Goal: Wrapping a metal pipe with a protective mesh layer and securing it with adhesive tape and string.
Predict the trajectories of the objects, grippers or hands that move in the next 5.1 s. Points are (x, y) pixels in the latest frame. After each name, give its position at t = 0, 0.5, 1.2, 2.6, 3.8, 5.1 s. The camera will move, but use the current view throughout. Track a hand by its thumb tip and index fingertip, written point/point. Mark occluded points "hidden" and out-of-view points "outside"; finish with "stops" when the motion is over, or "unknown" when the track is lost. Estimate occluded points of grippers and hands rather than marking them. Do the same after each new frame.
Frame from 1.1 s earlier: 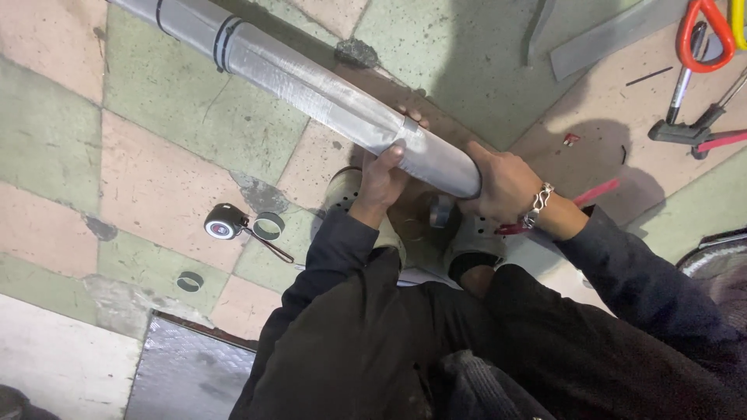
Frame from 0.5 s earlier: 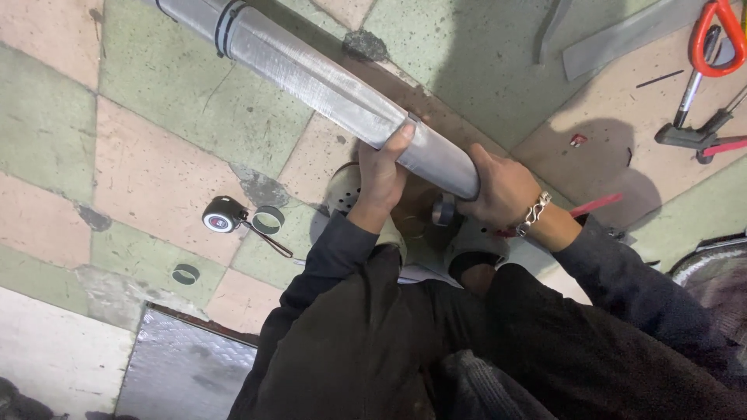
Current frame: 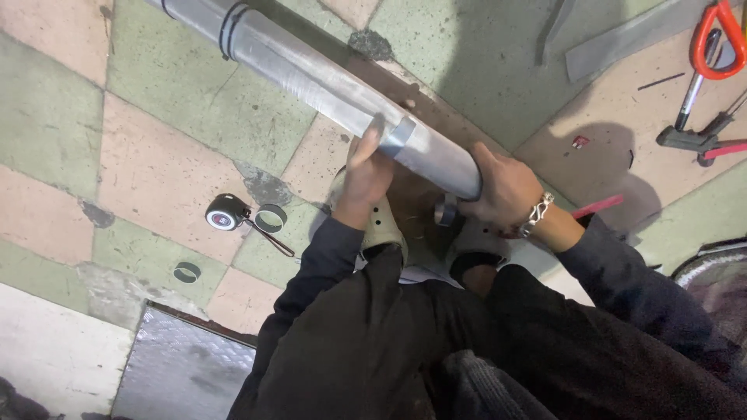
left hand: (375, 125)/(386, 113) (384, 108)/(381, 99) (405, 113)/(401, 99) (418, 92)/(422, 72) (368, 37)/(365, 24) (385, 42)/(372, 27)
right hand: (461, 202)/(474, 163) (421, 199)/(447, 138) (396, 169)/(413, 138) (454, 176)/(447, 123) (436, 171)/(455, 113) (441, 157)/(433, 127)

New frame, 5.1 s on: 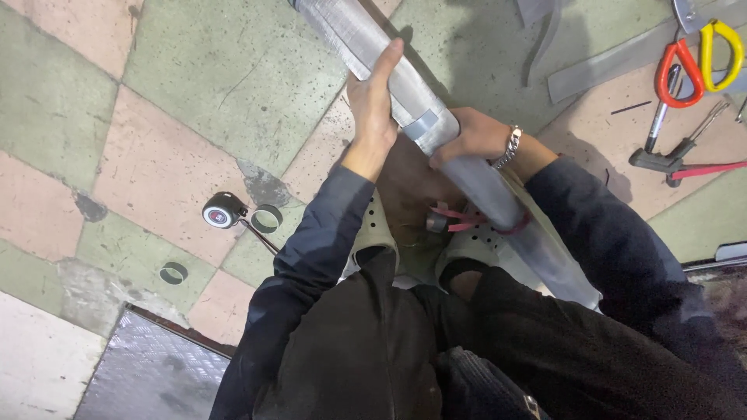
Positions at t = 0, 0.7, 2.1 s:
left hand: (397, 53)/(381, 44) (409, 96)/(413, 74) (408, 71)/(404, 46)
right hand: (439, 165)/(431, 138) (436, 171)/(427, 154) (537, 250)/(525, 216)

